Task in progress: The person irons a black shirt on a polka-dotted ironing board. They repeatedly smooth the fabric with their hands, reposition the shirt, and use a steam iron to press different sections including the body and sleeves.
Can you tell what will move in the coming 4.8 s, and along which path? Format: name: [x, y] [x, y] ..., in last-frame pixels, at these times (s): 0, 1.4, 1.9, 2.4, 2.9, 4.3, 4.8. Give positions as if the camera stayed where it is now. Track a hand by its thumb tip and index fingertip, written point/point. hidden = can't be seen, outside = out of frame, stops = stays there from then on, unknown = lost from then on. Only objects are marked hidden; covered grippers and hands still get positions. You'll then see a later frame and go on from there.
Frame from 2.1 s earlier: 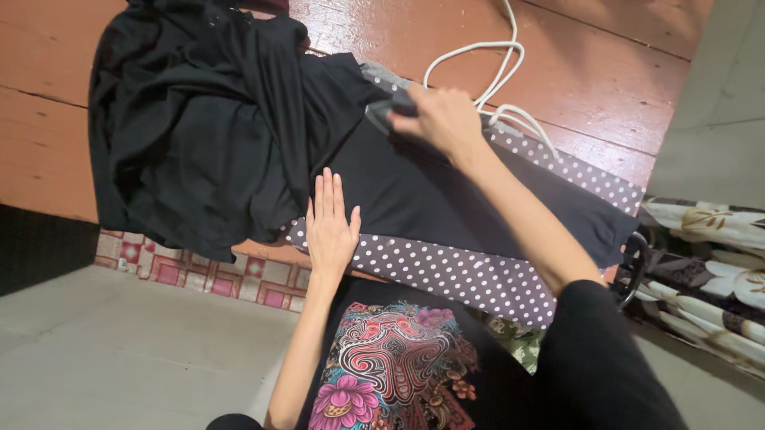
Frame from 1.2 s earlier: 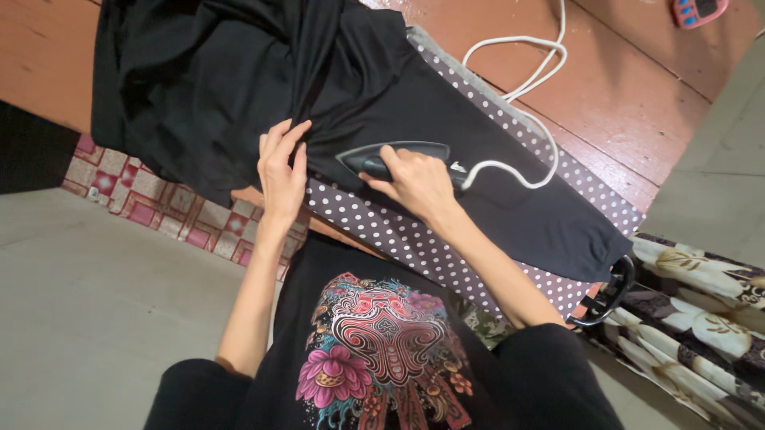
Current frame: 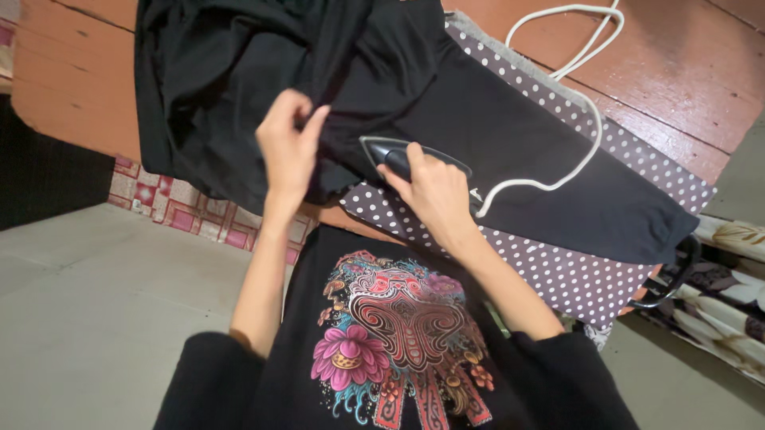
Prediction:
black long-sleeved shirt: [329, 102] [324, 79] [324, 79] [324, 79] [324, 79] [302, 62] [286, 51]
black steam iron with white cord: [416, 167] [610, 218] [661, 214] [517, 86] [692, 169] outside [744, 47]
left hand: [326, 114]/[306, 116] [394, 143]/[406, 112] [389, 136]/[393, 94] [371, 93]/[382, 58] [362, 94]/[369, 56] [302, 140]/[271, 143] [330, 100]/[325, 90]
right hand: [380, 170]/[412, 162] [495, 198]/[526, 214] [541, 185]/[569, 203] [425, 73]/[462, 69] [538, 131]/[575, 134] [731, 100]/[711, 92] [551, 134]/[558, 133]

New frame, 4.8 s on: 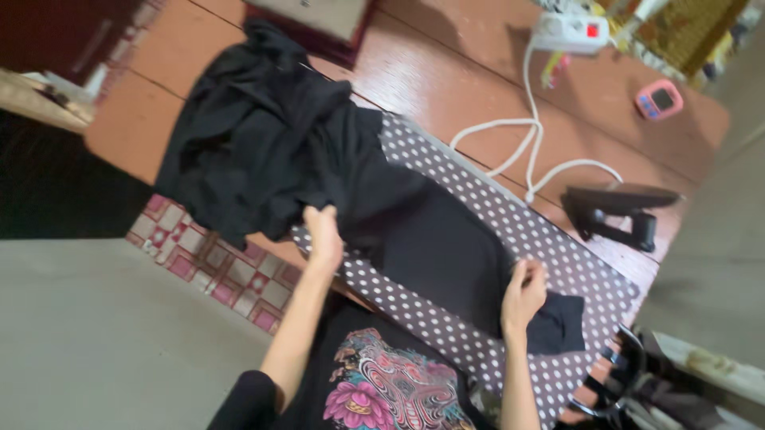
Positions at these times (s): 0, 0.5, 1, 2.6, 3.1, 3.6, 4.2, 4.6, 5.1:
black long-sleeved shirt: [311, 167] [312, 197] [288, 230] [351, 213] [439, 243] [437, 229] [413, 199] [403, 220] [405, 236]
left hand: [337, 205]/[335, 197] [382, 346]/[392, 329] [224, 266]/[221, 251] [190, 153]/[191, 125] [300, 56]/[298, 55] outside [301, 204]/[267, 185] [249, 155]/[254, 145] [258, 252]/[252, 225]
right hand: [517, 261]/[524, 261] [371, 123]/[388, 101] [349, 170]/[348, 166] [605, 360]/[640, 352] [742, 421]/[735, 379] outside/[452, 412] [533, 301]/[559, 307] [565, 339]/[581, 344] [536, 374]/[535, 362]

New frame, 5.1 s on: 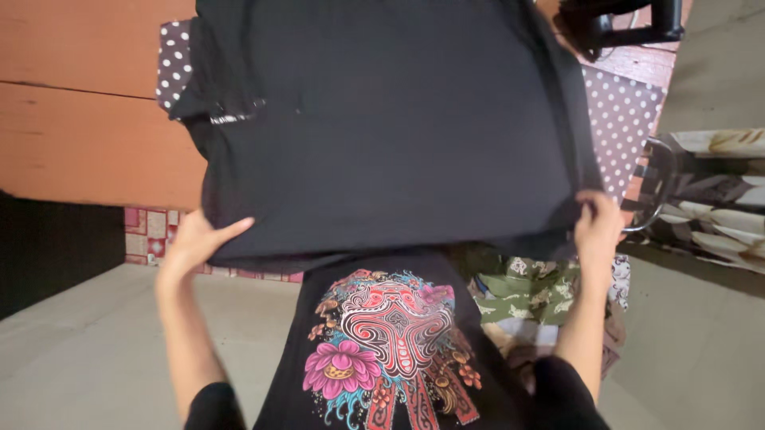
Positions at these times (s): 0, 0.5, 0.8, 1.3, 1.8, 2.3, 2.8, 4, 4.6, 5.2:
black long-sleeved shirt: [388, 131] [382, 103] [412, 106] [398, 93] [394, 112] [391, 110] [384, 80] outside [371, 95] [374, 120]
left hand: [247, 223]/[228, 200] [234, 137]/[167, 109] [267, 132]/[216, 93] outside [245, 113]/[196, 87] [254, 173]/[223, 172] [254, 145]/[254, 146] outside [231, 228]/[185, 225] [197, 247]/[154, 238]
right hand: [583, 207]/[577, 197] [549, 116]/[582, 97] [599, 133]/[624, 124] [512, 82]/[531, 50] [539, 155]/[563, 125] [566, 208]/[582, 212] [594, 157]/[597, 146] outside [569, 218]/[574, 210] [564, 250]/[565, 240]

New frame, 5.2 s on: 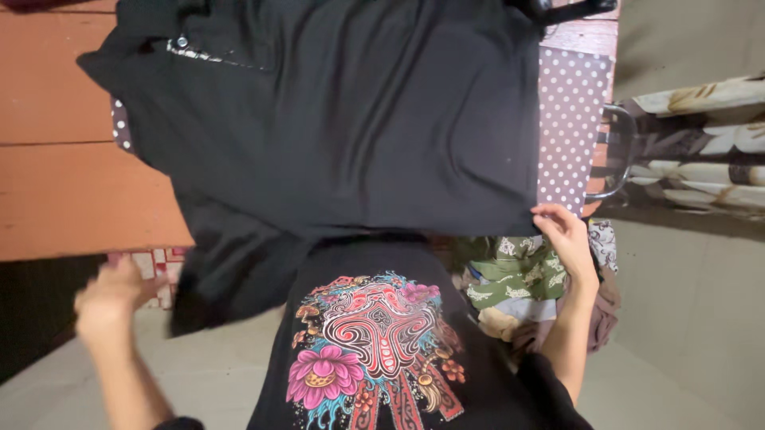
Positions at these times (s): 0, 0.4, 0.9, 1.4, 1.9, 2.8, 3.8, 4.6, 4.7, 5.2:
black long-sleeved shirt: [335, 125] [324, 115] [325, 117] [301, 145] [323, 109] stops
black steam iron with white cord: [571, 11] [571, 11] [571, 11] [571, 11] [571, 11] [571, 11] outside [669, 104] [639, 115] [632, 131]
left hand: [177, 272]/[133, 269] [473, 178]/[485, 166] [491, 136]/[511, 129] [465, 117]/[477, 96] [223, 109]/[190, 81] [318, 213]/[320, 175] [299, 140]/[284, 106] [367, 149]/[361, 114] [366, 150]/[360, 114] [352, 147]/[342, 116]
right hand: [536, 222]/[535, 212] [525, 225]/[525, 214] [525, 225]/[525, 213] [519, 214]/[523, 202] [437, 73]/[439, 37] [504, 160]/[515, 126] outside [496, 141]/[521, 115] [523, 124]/[555, 96] [536, 127]/[566, 98]

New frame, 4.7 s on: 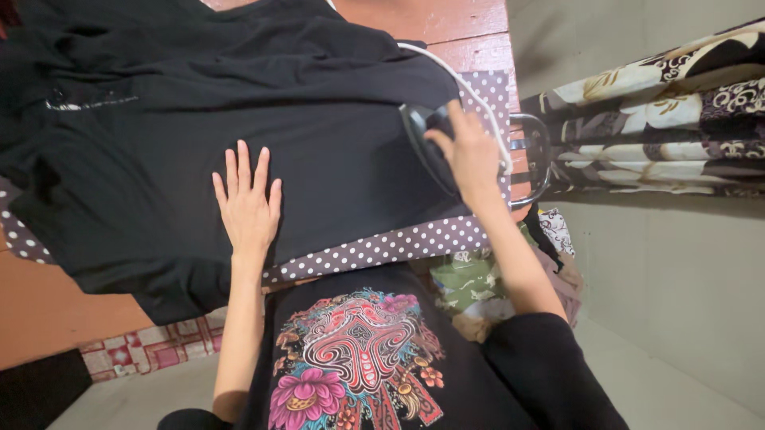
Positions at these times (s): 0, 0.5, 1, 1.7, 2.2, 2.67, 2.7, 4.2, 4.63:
black steam iron with white cord: [442, 146] [453, 142] [402, 209] [346, 160] [369, 95] [288, 172] [280, 163] [444, 134] [439, 89]
left hand: [279, 182]/[265, 148] [263, 182]/[247, 153] [223, 186]/[195, 158] [390, 250]/[405, 219] [389, 251]/[402, 215] [388, 258]/[403, 224] [387, 260]/[403, 224] [279, 188]/[262, 161] [338, 203]/[332, 164]
right hand: [424, 137]/[445, 108] [435, 139]/[455, 108] [388, 220]/[390, 189] [336, 181]/[358, 156] [352, 97]/[382, 81] [293, 205]/[299, 178] [282, 191]/[294, 164] [417, 124]/[446, 123] [414, 89]/[437, 70]

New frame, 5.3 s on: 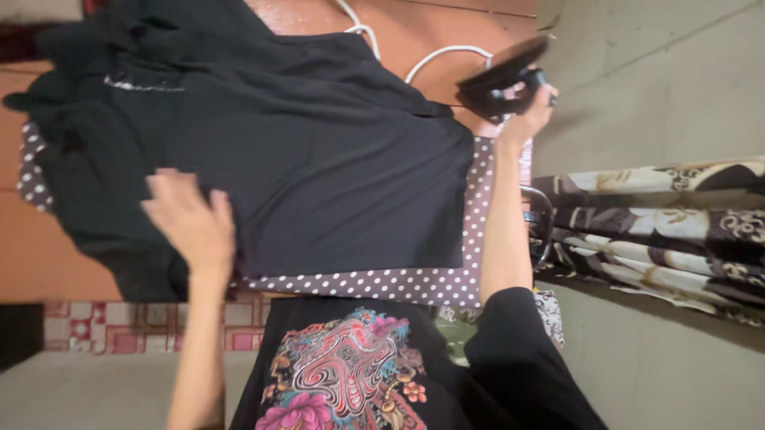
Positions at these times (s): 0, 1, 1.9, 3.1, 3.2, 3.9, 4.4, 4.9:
black long-sleeved shirt: [251, 149] [269, 186] [247, 181] [237, 168] [234, 172] [235, 171] [241, 168] [239, 185]
left hand: [219, 198]/[186, 181] [102, 276]/[79, 278] [427, 193]/[453, 180] [289, 48]/[286, 41] [263, 58]/[262, 45] [249, 49]/[238, 41] [239, 40]/[230, 21] [219, 138]/[193, 102]
right hand: [546, 85]/[537, 78] [447, 280]/[460, 278] [431, 197]/[445, 186] [433, 120]/[442, 111] [423, 103]/[430, 96] [436, 65]/[437, 62] [447, 53]/[456, 31] [403, 158]/[407, 128]

